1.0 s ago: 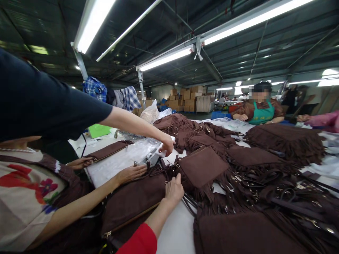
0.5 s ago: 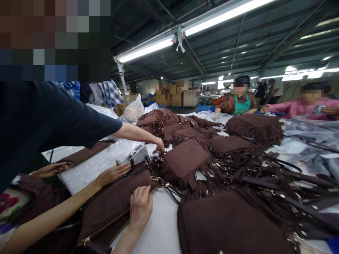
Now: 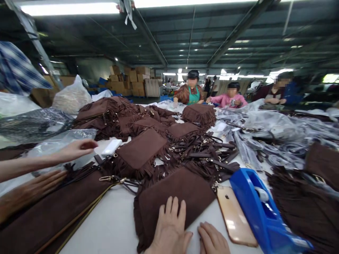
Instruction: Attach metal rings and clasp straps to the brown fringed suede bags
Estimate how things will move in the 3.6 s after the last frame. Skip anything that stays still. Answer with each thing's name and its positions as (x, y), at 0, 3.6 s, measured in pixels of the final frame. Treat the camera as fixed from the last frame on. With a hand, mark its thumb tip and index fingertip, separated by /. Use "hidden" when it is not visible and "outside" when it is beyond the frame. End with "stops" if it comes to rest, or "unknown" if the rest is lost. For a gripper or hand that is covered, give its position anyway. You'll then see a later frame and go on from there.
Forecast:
right hand: (206, 240)/(199, 229) (207, 183)/(200, 181)

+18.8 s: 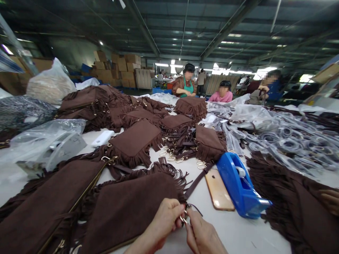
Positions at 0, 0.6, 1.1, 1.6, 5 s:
brown fringed suede bag: (132, 206) (133, 205) (130, 207) (128, 210) (27, 218)
brown strap with metal clasp: (185, 222) (200, 215) (183, 200) (182, 200) hidden
left hand: (186, 202)/(184, 217) (173, 206)/(179, 208) (175, 202)/(184, 197) (177, 199)/(183, 197) (187, 202)/(184, 200)
right hand: (191, 224)/(182, 214) (202, 220)/(199, 214) (186, 203)/(183, 203) (182, 206)/(179, 206) unknown

